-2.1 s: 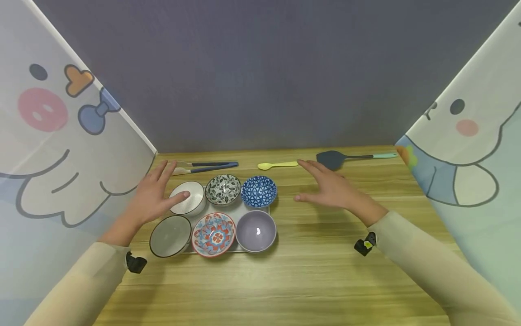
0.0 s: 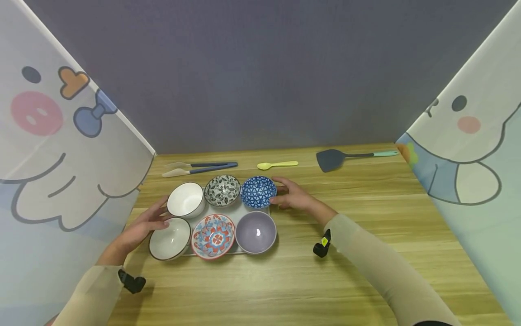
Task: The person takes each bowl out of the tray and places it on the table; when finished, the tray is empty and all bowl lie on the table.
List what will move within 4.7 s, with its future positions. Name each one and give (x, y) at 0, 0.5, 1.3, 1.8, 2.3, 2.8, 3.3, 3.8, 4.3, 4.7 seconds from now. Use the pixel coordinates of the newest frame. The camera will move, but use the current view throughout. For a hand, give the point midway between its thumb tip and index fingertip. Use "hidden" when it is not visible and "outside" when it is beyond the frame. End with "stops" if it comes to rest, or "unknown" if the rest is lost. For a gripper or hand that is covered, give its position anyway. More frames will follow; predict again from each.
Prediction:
blue patterned bowl: (259, 193) (259, 193) (259, 194) (264, 187) (280, 184) (300, 185) stops
black and white floral bowl: (222, 191) (222, 191) (222, 191) (225, 190) (226, 191) (231, 189) (238, 189) stops
small white bowl with dark rim: (186, 200) (186, 200) (186, 201) (188, 202) (190, 201) (195, 200) (201, 200) stops
left hand: (162, 211) (161, 212) (161, 212) (162, 209) (162, 208) (168, 208) (175, 207) (179, 207) (171, 202) (163, 199)
right hand: (270, 191) (270, 192) (272, 190) (278, 184) (296, 181) (317, 183) (316, 185) (315, 186) (315, 188) (319, 182)

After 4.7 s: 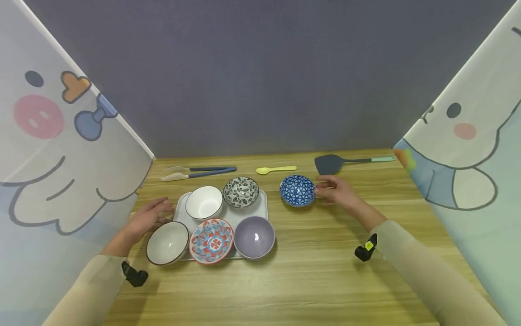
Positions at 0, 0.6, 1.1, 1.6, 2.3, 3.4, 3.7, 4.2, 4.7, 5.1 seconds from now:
black and white floral bowl: (241, 193) (241, 193) (241, 193) (241, 193) (240, 193) (241, 192) (241, 194) (241, 192) (256, 182) (278, 171)
left hand: (162, 202) (166, 209) (170, 208) (171, 207) (173, 211) stops
right hand: (317, 186) (288, 168) (260, 177) (251, 183) (249, 189) (252, 189) (253, 190) (254, 186) (271, 175) (297, 165)

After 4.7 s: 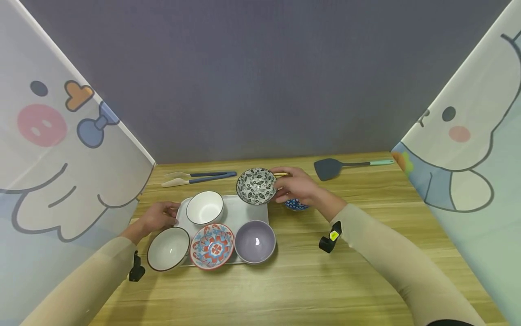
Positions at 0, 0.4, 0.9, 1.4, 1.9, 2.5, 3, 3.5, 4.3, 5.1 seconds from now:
black and white floral bowl: (256, 187) (278, 175) (309, 172) (331, 176) (339, 186) (337, 192) stops
right hand: (271, 179) (296, 169) (328, 168) (350, 173) (358, 184) (356, 191) (355, 194) (356, 193) (329, 172) (249, 184)

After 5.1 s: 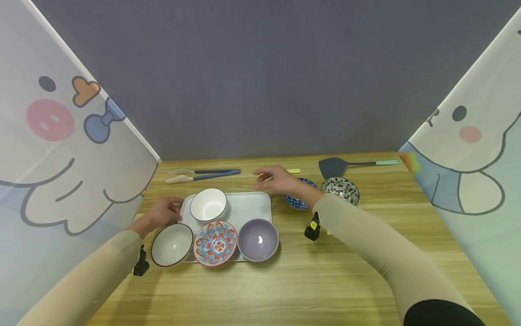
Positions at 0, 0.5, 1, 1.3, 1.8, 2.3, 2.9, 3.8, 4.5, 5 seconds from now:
small white bowl with dark rim: (208, 206) (208, 206) (208, 206) (209, 206) (209, 206) (211, 206) (216, 199) (251, 182) (304, 175) (340, 174)
right hand: (252, 182) (230, 190) (219, 199) (218, 202) (219, 204) (221, 202) (229, 194) (267, 177) (324, 171) (360, 174)

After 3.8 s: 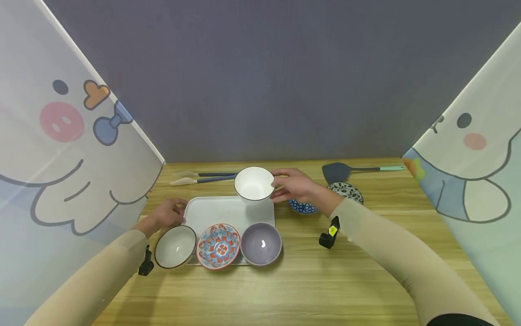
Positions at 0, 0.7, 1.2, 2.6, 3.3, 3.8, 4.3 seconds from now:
small white bowl with dark rim: (255, 185) (307, 178) (343, 178) (389, 194) (386, 198) stops
right hand: (270, 180) (327, 175) (364, 178) (414, 200) (407, 203) (409, 204) unknown

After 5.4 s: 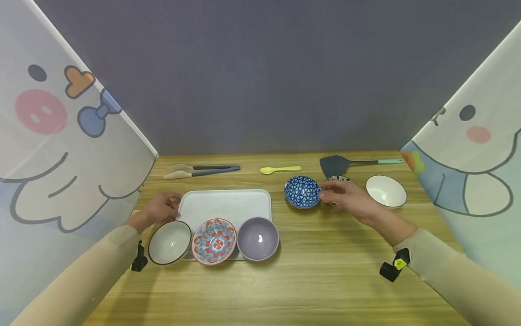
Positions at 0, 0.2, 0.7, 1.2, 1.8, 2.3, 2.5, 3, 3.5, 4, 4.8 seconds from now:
purple bowl: (258, 239) (258, 239) (258, 239) (258, 239) (258, 239) (258, 239) (257, 239) (258, 240) (258, 240) (259, 239) (285, 234)
right hand: (322, 192) (310, 200) (286, 217) (276, 228) (271, 235) (271, 237) (272, 238) (272, 237) (272, 238) (273, 237) (301, 231)

